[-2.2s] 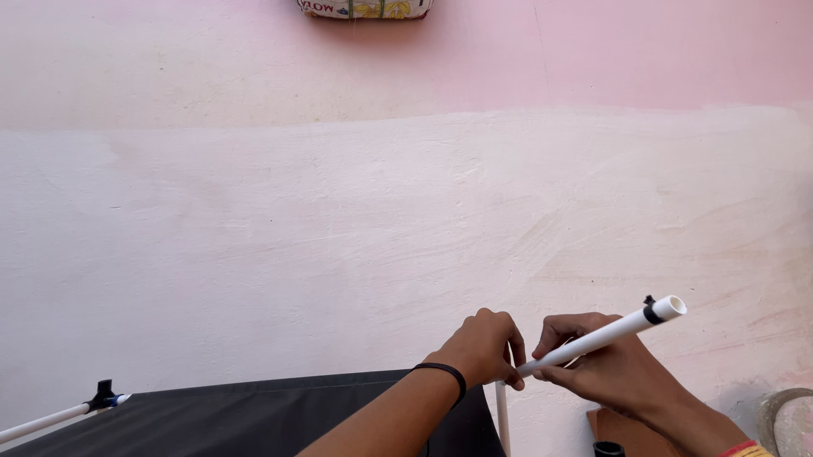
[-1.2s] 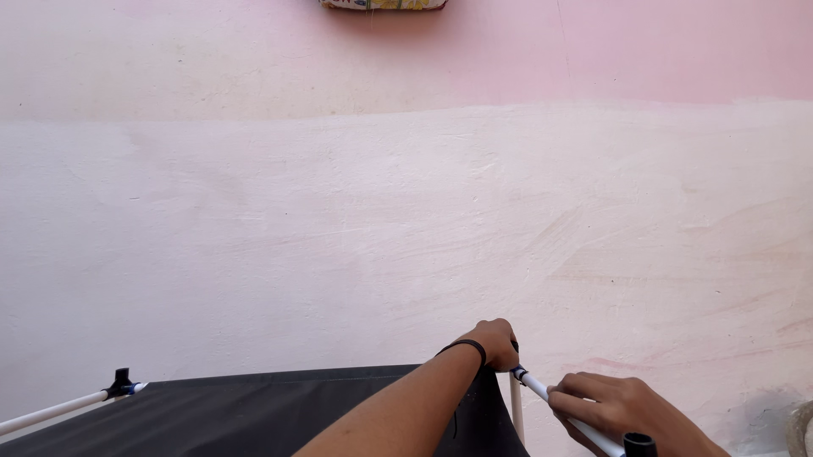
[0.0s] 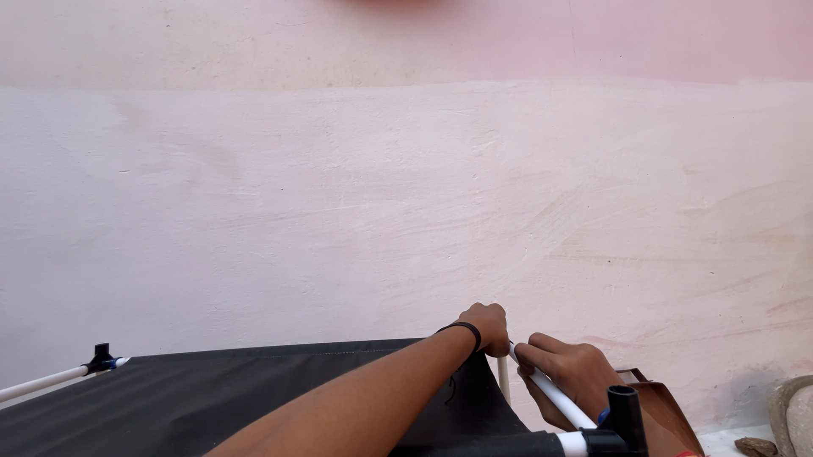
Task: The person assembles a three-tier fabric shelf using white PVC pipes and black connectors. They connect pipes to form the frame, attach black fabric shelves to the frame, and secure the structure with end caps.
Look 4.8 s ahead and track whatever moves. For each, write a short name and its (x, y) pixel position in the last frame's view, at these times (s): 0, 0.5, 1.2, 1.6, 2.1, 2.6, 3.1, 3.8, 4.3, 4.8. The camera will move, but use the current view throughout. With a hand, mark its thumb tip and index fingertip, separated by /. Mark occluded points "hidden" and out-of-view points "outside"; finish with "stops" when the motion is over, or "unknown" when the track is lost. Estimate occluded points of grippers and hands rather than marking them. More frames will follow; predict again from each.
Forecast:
white PVC pipe with black band: (554, 395) (553, 411) (531, 383) (523, 382) (521, 378) (520, 373) (518, 368) (508, 375) (500, 381) (510, 376)
black corner connector with blue socket: (620, 425) (620, 425) outside outside (619, 445) outside outside outside outside outside
left hand: (498, 356)/(491, 338) (532, 369)/(529, 338) (599, 435)/(564, 441) outside outside/(599, 454) outside outside outside outside outside
right hand: (525, 372)/(515, 353) (560, 357)/(561, 372) (559, 391)/(559, 403) (558, 394)/(572, 413) (548, 369)/(558, 393) (552, 364)/(557, 394) (563, 350)/(559, 390) (555, 366)/(558, 403) (559, 389)/(568, 414) (552, 384)/(558, 414)

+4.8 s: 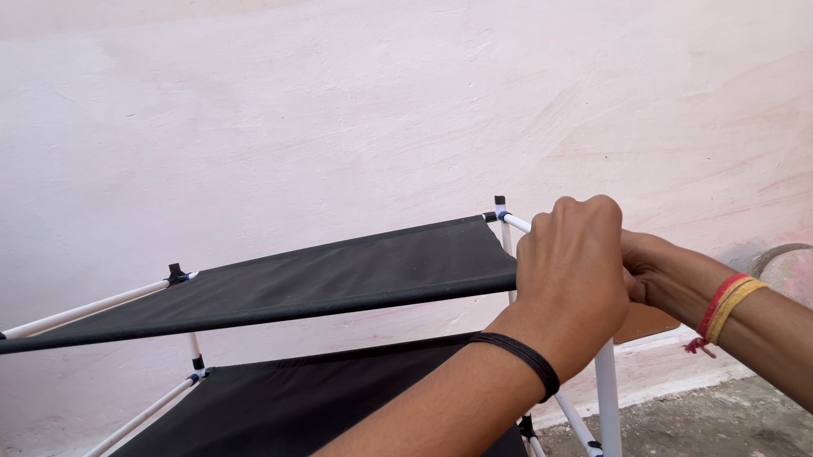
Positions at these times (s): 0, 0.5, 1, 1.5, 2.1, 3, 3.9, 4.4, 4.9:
white PVC pipe with black band: (523, 226) (516, 223) (532, 229) (542, 235) (602, 270) (617, 218) stops
black corner connector with blue socket: (608, 256) (605, 259) (617, 313) (631, 302) (614, 294) (614, 294) (614, 294) (603, 332) (601, 315)
black fabric shelf with pipes: (324, 281) (324, 281) (324, 281) (324, 281) (324, 281) (324, 281) (324, 281) (358, 279) (358, 281)
left hand: (625, 281)/(599, 267) (637, 277)/(597, 270) (652, 234)/(609, 251) (655, 233)/(609, 283) (647, 180)/(583, 274) (508, 123)/(460, 122) (593, 326)/(563, 335) (541, 323)/(534, 316) (533, 312)/(534, 315)
right hand: (560, 241)/(565, 265) (571, 247)/(579, 274) (570, 225)/(573, 244) (566, 229)/(568, 257) (538, 209)/(531, 250) (502, 112)/(481, 82) (630, 294)/(578, 302) (644, 334)/(580, 318) (631, 333)/(571, 322)

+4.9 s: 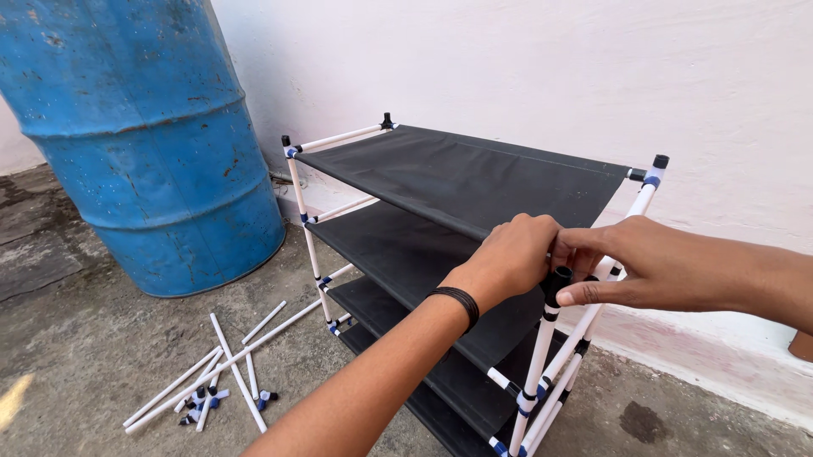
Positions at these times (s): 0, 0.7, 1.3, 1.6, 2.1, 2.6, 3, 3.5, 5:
black fabric shelf with pipes: (464, 180) (452, 176) (459, 178) (454, 176) (450, 175) stops
left hand: (547, 259)/(547, 262) (527, 275)/(544, 271) (530, 282)/(541, 267) (530, 283)/(542, 267) (534, 292)/(548, 273) (526, 284)/(545, 269) (529, 284)/(544, 267) (511, 285)/(532, 268) (502, 284)/(531, 281)
right hand: (556, 304)/(561, 280) (538, 298)/(543, 290) (544, 312)/(554, 286) (540, 306)/(562, 291) (541, 310)/(577, 286) (537, 311)/(572, 289) (547, 301)/(568, 287) (544, 314)/(554, 302) (532, 308)/(544, 294)

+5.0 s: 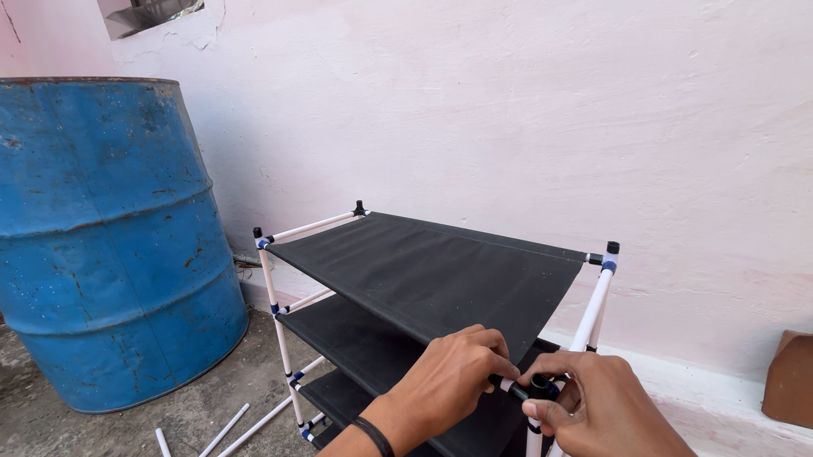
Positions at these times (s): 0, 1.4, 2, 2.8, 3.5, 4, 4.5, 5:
black, white and blue corner connector: (610, 258) (610, 258) (610, 258) (610, 258) (610, 258) (610, 258) (610, 258) (617, 238)
black fabric shelf with pipes: (427, 272) (431, 263) (430, 271) (449, 273) (467, 265) stops
left hand: (491, 384)/(519, 380) (488, 385)/(514, 382) (483, 388)/(509, 368) (475, 377)/(496, 374) (547, 391)/(532, 375) (542, 401)/(529, 368) (541, 400)/(527, 366) (533, 421)/(537, 386)
right hand: (523, 407)/(531, 389) (523, 409)/(536, 388) (530, 411)/(536, 393) (533, 418)/(534, 394) (559, 351)/(550, 355) (559, 345)/(548, 351) (565, 347)/(556, 348) (597, 306)/(590, 323)

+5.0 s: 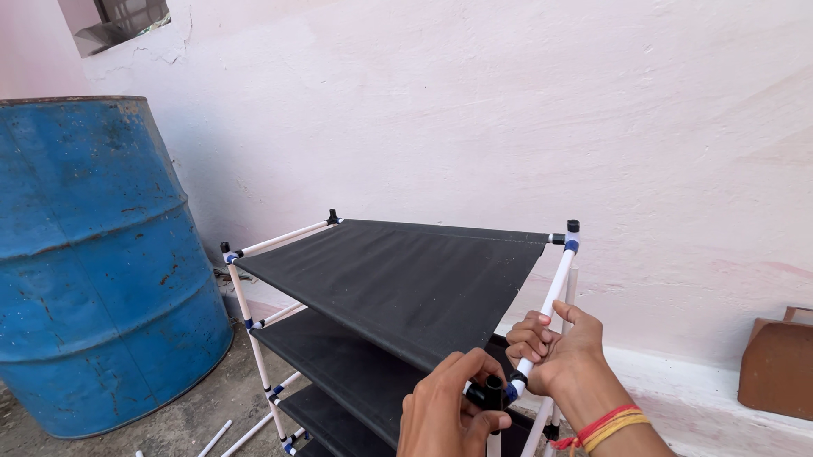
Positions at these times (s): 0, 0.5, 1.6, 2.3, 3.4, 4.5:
white PVC pipe with black band: (547, 310) (553, 315) (573, 336) (582, 315) (611, 312) (582, 339)
black, white and blue corner connector: (572, 237) (582, 253) (604, 298) (609, 266) (693, 224) (640, 294)
black corner connector with blue socket: (492, 394) (486, 390) (509, 392) (531, 387) (504, 393) (502, 390)
left hand: (494, 425)/(497, 389) (490, 414)/(489, 382) (513, 417)/(512, 374) (533, 399)/(509, 359) (508, 411)/(505, 377) (515, 411)/(510, 374)
right hand: (560, 305)/(550, 322) (565, 318)/(559, 332) (572, 344)/(578, 351) (576, 330)/(582, 334) (593, 305)/(581, 325) (554, 337)/(548, 354)

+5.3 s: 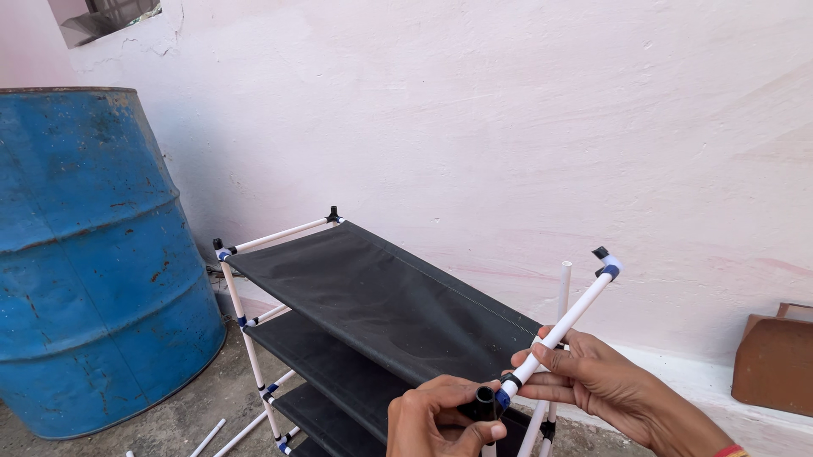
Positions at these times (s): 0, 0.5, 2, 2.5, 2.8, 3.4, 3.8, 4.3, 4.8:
white PVC pipe with black band: (558, 331) (575, 313) (563, 311) (603, 307) (585, 324) (567, 330) (552, 338) (552, 311) (526, 311)
black, white and blue corner connector: (608, 263) (634, 220) (529, 187) (737, 232) (684, 261) (646, 272) (613, 277) (623, 216) (563, 226)
black corner connector with blue socket: (484, 404) (493, 400) (482, 386) (482, 384) (477, 386) (481, 389) (475, 398) (468, 397) (470, 391)
left hand: (497, 407)/(465, 385) (507, 412)/(491, 379) (528, 409)/(514, 359) (503, 418)/(489, 373) (495, 416)/(482, 378) (498, 417)/(482, 381) (492, 425)/(487, 386) (480, 406)/(452, 382) (486, 405)/(466, 383)
right hand: (531, 338)/(533, 345) (550, 325)/(551, 319) (565, 311)/(544, 354) (565, 305)/(559, 321) (566, 315)/(552, 339) (553, 324)/(538, 345) (544, 338)/(538, 349) (532, 311)/(534, 329) (523, 306)/(528, 323)

